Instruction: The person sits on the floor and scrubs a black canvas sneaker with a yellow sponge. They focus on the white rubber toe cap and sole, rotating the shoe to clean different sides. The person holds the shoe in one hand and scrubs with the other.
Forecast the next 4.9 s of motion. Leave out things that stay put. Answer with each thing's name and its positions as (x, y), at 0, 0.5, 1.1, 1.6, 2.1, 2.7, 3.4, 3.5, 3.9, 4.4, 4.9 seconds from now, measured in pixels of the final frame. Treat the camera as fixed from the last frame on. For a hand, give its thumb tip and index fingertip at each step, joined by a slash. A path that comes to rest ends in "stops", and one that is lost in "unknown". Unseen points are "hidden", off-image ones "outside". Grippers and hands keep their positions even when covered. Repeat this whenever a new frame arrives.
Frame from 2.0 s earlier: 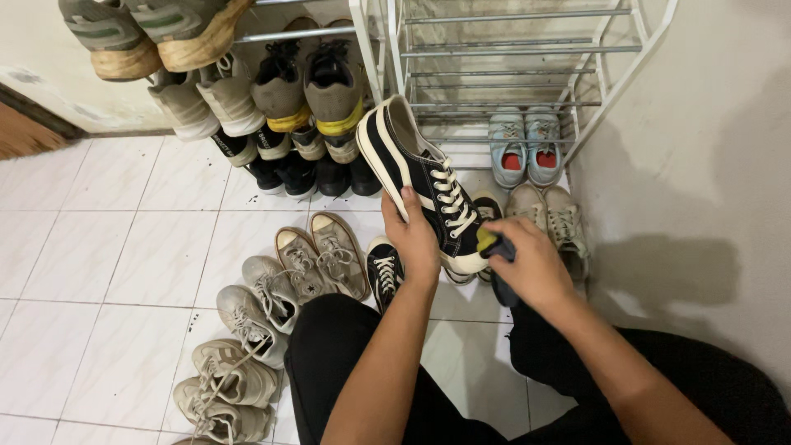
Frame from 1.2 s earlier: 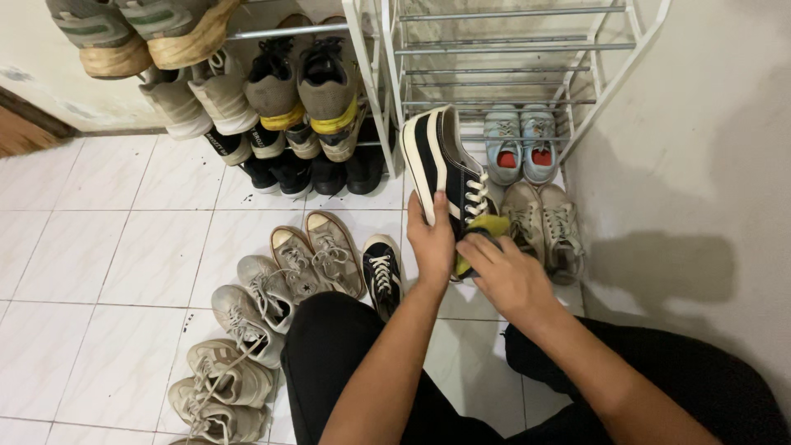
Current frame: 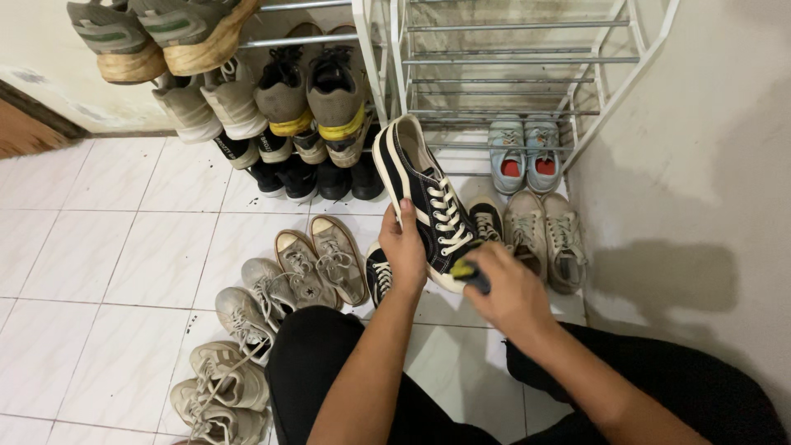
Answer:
black canvas sneaker with white stripe: (426, 201) (419, 207) (476, 254) (488, 239) (487, 233) (460, 220) (464, 236) (448, 222) (466, 238) (439, 220) (475, 242)
yellow and gray sponge cloth: (471, 274) (521, 275) (515, 253) (523, 248) (522, 251) (486, 231) (496, 222) (476, 252) (494, 229) (463, 269) (502, 220)
left hand: (404, 202)/(416, 197) (394, 205)/(411, 199) (440, 224)/(448, 214) (493, 244)/(467, 223) (444, 232)/(463, 245) (426, 226)/(441, 242) (429, 238)/(442, 254) (417, 232)/(434, 247) (430, 241)/(438, 250) (406, 232)/(420, 242) (439, 247)/(444, 253)
right hand: (469, 287)/(471, 259) (528, 266)/(516, 231) (484, 248)/(488, 234) (494, 236)/(500, 226) (516, 224)/(519, 212) (473, 251)/(471, 233) (483, 241)/(480, 227) (463, 271)/(459, 257) (486, 240)/(482, 228) (460, 289)/(450, 270) (497, 227)/(495, 211)

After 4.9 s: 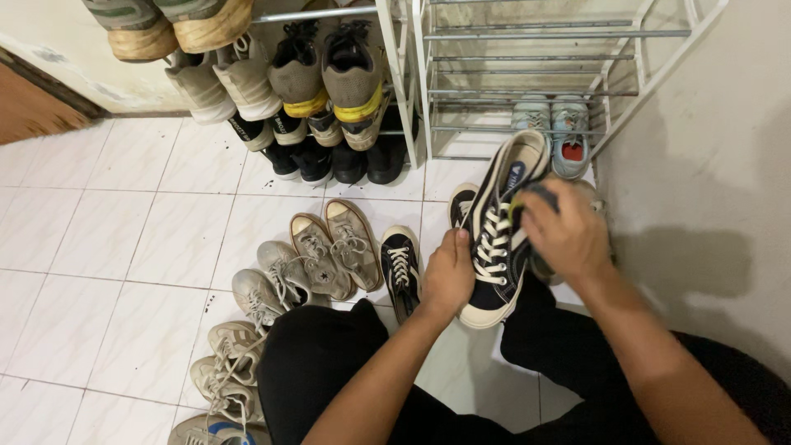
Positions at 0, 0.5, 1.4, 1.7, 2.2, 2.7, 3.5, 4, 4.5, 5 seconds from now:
black canvas sneaker with white stripe: (501, 227) (459, 201) (459, 203) (468, 209) (486, 215) (484, 212) (477, 212) (483, 216) stops
yellow and gray sponge cloth: (531, 205) (487, 250) (489, 252) (496, 245) (526, 203) (523, 213) (507, 233) (517, 223) (519, 221) (516, 228)
left hand: (461, 232)/(466, 239) (423, 214)/(438, 223) (422, 215)/(439, 224) (431, 219)/(443, 227) (443, 219)/(453, 226) (440, 219)/(454, 226) (437, 220)/(452, 230) (440, 219)/(453, 227) (447, 224)/(455, 230) (441, 219)/(450, 224)
right hand: (525, 212)/(525, 195) (485, 274)/(482, 251) (488, 269)/(479, 249) (488, 256)/(483, 245) (515, 216)/(517, 197) (514, 231)/(509, 213) (502, 252)/(499, 231) (505, 241)/(505, 223) (506, 235)/(506, 219) (502, 241)/(505, 225)

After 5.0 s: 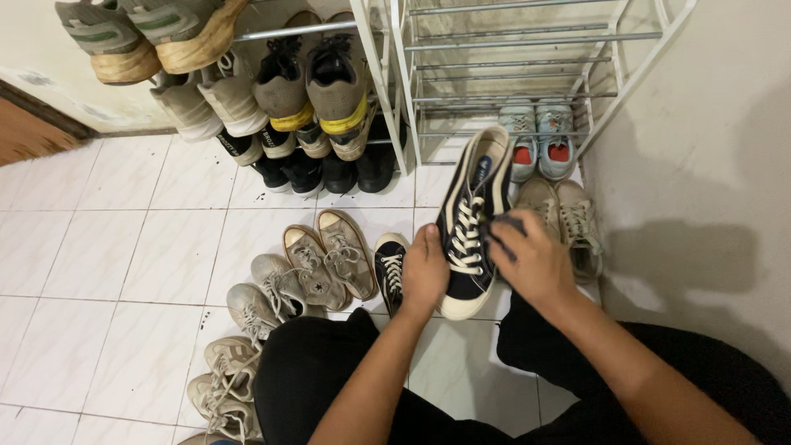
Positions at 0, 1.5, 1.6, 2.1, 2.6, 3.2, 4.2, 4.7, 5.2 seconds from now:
black canvas sneaker with white stripe: (473, 221) (495, 240) (493, 239) (453, 208) (477, 214) (446, 203) (453, 213) (491, 237) (465, 221)
yellow and gray sponge cloth: (504, 230) (527, 215) (524, 213) (479, 278) (525, 205) (482, 261) (484, 259) (531, 191) (490, 253)
left hand: (431, 225)/(440, 229) (451, 240)/(457, 241) (452, 240)/(458, 240) (415, 221)/(430, 228) (437, 223)/(452, 229) (410, 218)/(426, 223) (414, 224)/(429, 234) (448, 237)/(456, 242) (424, 228)/(434, 234)
right hand: (491, 244)/(494, 228) (529, 207)/(529, 192) (527, 210)/(528, 193) (482, 295)/(475, 280) (526, 206)/(532, 181) (489, 278)/(472, 259) (488, 278)/(475, 260) (525, 204)/(524, 185) (485, 277)/(474, 255)

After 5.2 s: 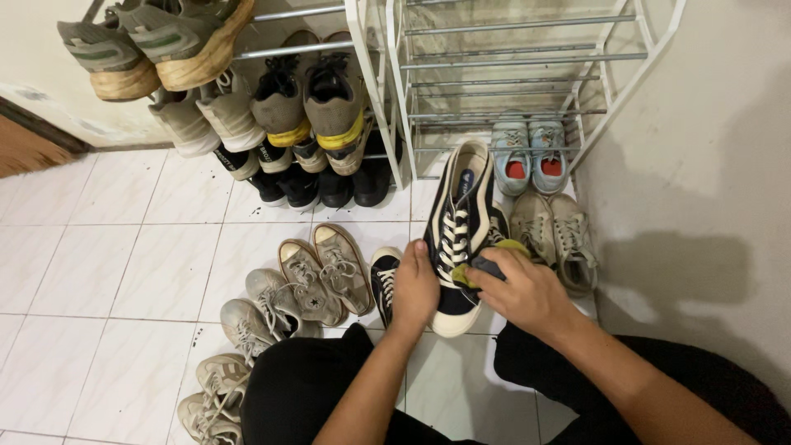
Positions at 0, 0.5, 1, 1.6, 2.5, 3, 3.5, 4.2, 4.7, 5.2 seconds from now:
black canvas sneaker with white stripe: (460, 235) (494, 263) (453, 239) (480, 260) (488, 263) (459, 244) (481, 252) (482, 253) (460, 238) (482, 253)
yellow and gray sponge cloth: (484, 267) (523, 212) (485, 275) (517, 219) (531, 211) (481, 277) (517, 219) (523, 210) (478, 281) (524, 213)
left hand: (420, 242)/(430, 248) (452, 256)/(458, 256) (416, 244)/(430, 255) (438, 257)/(449, 262) (445, 259)/(457, 263) (420, 247)/(434, 257) (436, 248)/(449, 251) (439, 251)/(451, 256) (420, 242)/(433, 254) (440, 253)/(449, 257)
right hand: (480, 291)/(469, 269) (509, 230)/(510, 207) (478, 304)/(469, 289) (508, 241)/(510, 221) (521, 227)/(525, 206) (481, 301)/(476, 281) (508, 243)/(510, 221) (513, 224)/(518, 206) (480, 307)/(475, 286) (520, 216)/(526, 197)

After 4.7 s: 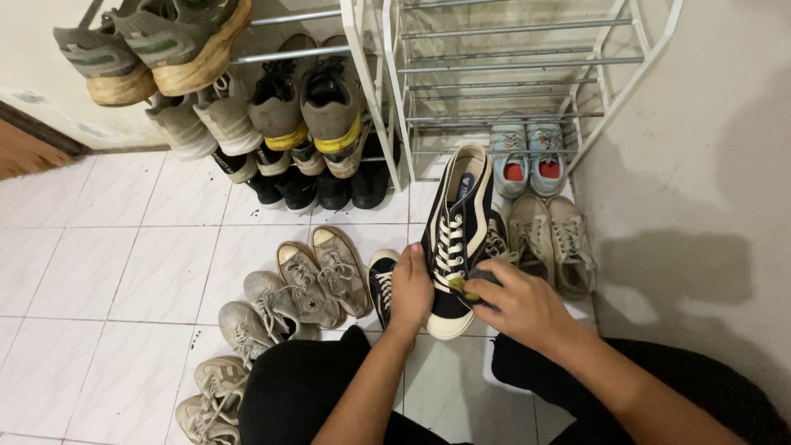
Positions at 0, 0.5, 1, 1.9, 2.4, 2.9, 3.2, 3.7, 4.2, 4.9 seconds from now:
black canvas sneaker with white stripe: (457, 240) (479, 255) (454, 241) (450, 237) (476, 256) (446, 241) (468, 257) (450, 232) (478, 252) (443, 229)
yellow and gray sponge cloth: (475, 283) (520, 214) (470, 286) (467, 288) (515, 220) (468, 291) (501, 247) (476, 263) (515, 226) (504, 282)
left hand: (417, 244)/(431, 256) (437, 255)/(446, 259) (411, 247)/(425, 258) (410, 246)/(426, 257) (434, 260)/(443, 262) (403, 251)/(422, 262) (427, 260)/(439, 265) (411, 241)/(427, 251) (437, 256)/(447, 259) (405, 241)/(427, 245)
right hand: (477, 308)/(472, 287) (517, 218)/(522, 199) (473, 311)/(469, 291) (471, 311)/(468, 289) (511, 223)/(513, 205) (470, 310)/(465, 288) (493, 258)/(494, 240) (475, 275)/(474, 257) (507, 224)/(512, 206) (491, 258)/(494, 242)

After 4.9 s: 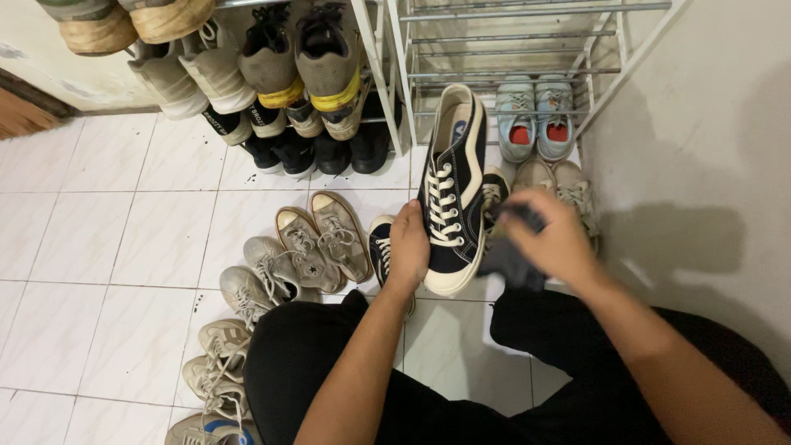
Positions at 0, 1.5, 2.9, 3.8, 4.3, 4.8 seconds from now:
black canvas sneaker with white stripe: (452, 190) (477, 248) (465, 263) (470, 280) (469, 269) (475, 278)
yellow and gray sponge cloth: (515, 245) (510, 269) (477, 240) (479, 242) (476, 226) (492, 215)
left hand: (413, 202)/(435, 208) (483, 239)/(461, 228) (434, 202)/(446, 215) (443, 207)/(455, 227) (440, 195)/(452, 211) (477, 215)/(477, 229)
right hand: (503, 220)/(507, 203) (472, 263)/(478, 234) (472, 257)/(471, 239) (474, 251)/(474, 231) (472, 235)/(475, 219) (498, 213)/(495, 192)

